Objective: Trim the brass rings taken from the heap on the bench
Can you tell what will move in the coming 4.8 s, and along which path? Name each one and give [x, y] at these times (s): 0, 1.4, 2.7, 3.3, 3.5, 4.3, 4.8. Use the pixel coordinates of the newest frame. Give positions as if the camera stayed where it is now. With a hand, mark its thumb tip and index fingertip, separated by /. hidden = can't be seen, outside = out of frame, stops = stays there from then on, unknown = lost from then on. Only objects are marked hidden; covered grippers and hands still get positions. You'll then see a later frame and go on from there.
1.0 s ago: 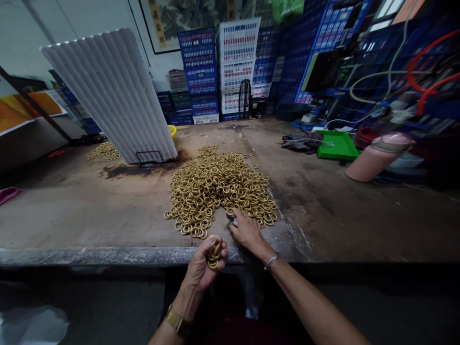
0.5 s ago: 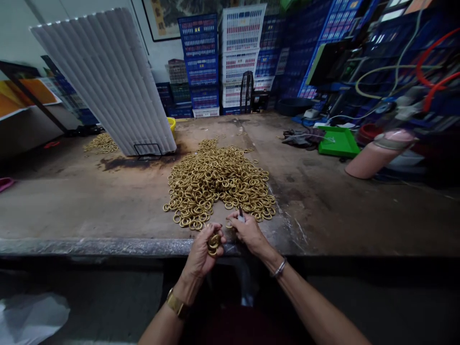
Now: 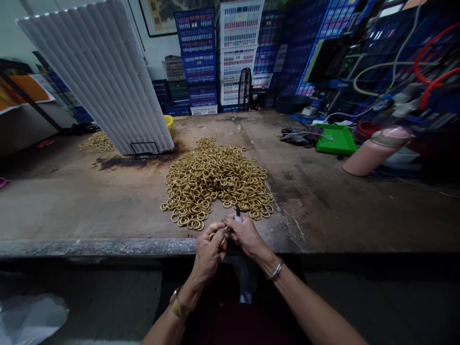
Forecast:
small grey pliers: [238, 216] [230, 225] [233, 215] [233, 218] [235, 218] [230, 206] [228, 196]
bunch of brass rings: [221, 237] [219, 239] [219, 230] [220, 233] [219, 235] [215, 248] [212, 250]
left hand: [223, 229]/[224, 226] [221, 229]/[219, 237] [218, 221]/[219, 222] [220, 225]/[222, 233] [220, 225]/[221, 232] [218, 230]/[221, 238] [215, 231]/[216, 236]
right hand: [225, 218]/[228, 223] [232, 230]/[226, 227] [224, 222]/[228, 225] [222, 221]/[225, 225] [227, 219]/[226, 224] [234, 212]/[232, 207] [231, 199]/[229, 198]

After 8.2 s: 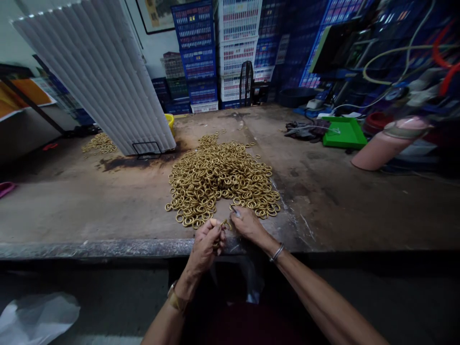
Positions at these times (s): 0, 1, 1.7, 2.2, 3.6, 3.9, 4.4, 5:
small grey pliers: [236, 212] [235, 216] [236, 221] [230, 229] [233, 209] [235, 211] [236, 222] [238, 220]
bunch of brass rings: [221, 232] [219, 231] [221, 234] [221, 233] [212, 244] [218, 240] [219, 233] [222, 242]
right hand: [233, 216]/[230, 219] [224, 217]/[226, 224] [229, 220]/[228, 225] [231, 233]/[225, 234] [234, 212]/[235, 206] [233, 214]/[232, 211] [226, 221]/[228, 226] [227, 222]/[227, 225]

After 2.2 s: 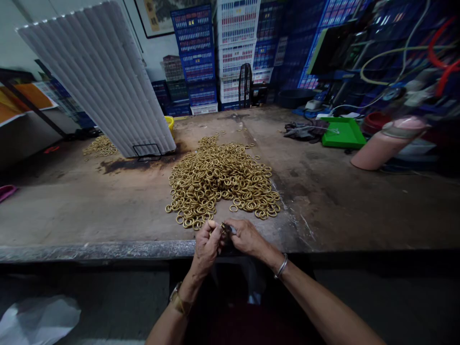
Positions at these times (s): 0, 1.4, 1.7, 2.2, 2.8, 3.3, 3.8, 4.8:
small grey pliers: [231, 229] [233, 209] [236, 211] [236, 223] [238, 220] [232, 234] [232, 233] [241, 221]
bunch of brass rings: [221, 234] [212, 244] [218, 241] [219, 234] [223, 243] [221, 240] [222, 240] [221, 263]
brass ring: [234, 208] [234, 208] [234, 208] [234, 208] [234, 208] [234, 208] [234, 208] [231, 224]
left hand: [220, 226]/[219, 231] [217, 228]/[214, 229] [220, 223]/[220, 224] [224, 227]/[225, 230] [223, 229]/[224, 235] [222, 228]/[222, 236] [223, 231]/[222, 240] [232, 254]/[233, 263]
right hand: [232, 233]/[225, 235] [235, 212]/[235, 207] [233, 215]/[233, 211] [226, 222]/[228, 226] [227, 222]/[227, 226] [234, 238]/[229, 241] [234, 236]/[229, 237] [232, 223]/[236, 228]

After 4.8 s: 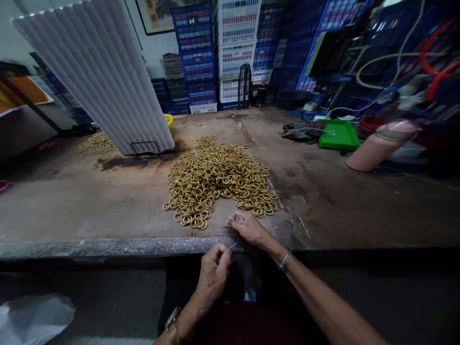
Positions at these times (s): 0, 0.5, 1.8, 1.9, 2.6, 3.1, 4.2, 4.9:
small grey pliers: [239, 219] [234, 221] [227, 229] [227, 230] [219, 195] [234, 212] [233, 214] [226, 229]
bunch of brass rings: [218, 260] [219, 237] [218, 234] [217, 234] [211, 234] [211, 229] [216, 232] [216, 231]
left hand: [229, 251]/[230, 259] [224, 230]/[225, 234] [221, 227]/[221, 234] [220, 228]/[220, 235] [209, 224]/[213, 228] [214, 219]/[213, 216] [216, 224]/[216, 232] [215, 223]/[217, 230]
right hand: [229, 220]/[233, 226] [225, 224]/[228, 228] [231, 234]/[225, 236] [229, 233]/[225, 235] [226, 197]/[223, 194] [225, 217]/[224, 219] [222, 219]/[224, 224] [227, 233]/[220, 233]

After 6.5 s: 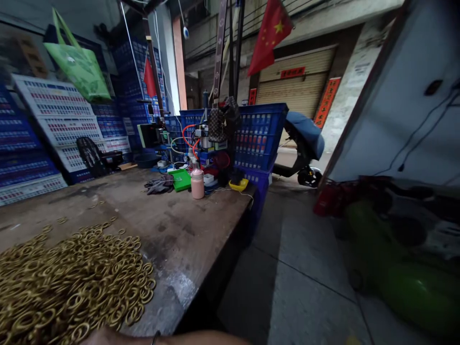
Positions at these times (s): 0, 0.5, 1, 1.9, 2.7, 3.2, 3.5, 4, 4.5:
small grey pliers: hidden hidden hidden outside [111, 332] outside outside outside outside

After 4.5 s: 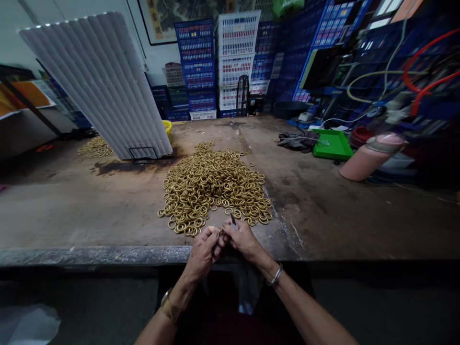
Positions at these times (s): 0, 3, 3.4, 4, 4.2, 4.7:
small grey pliers: [234, 223] hidden [232, 222] [238, 221] [232, 233] [227, 235]

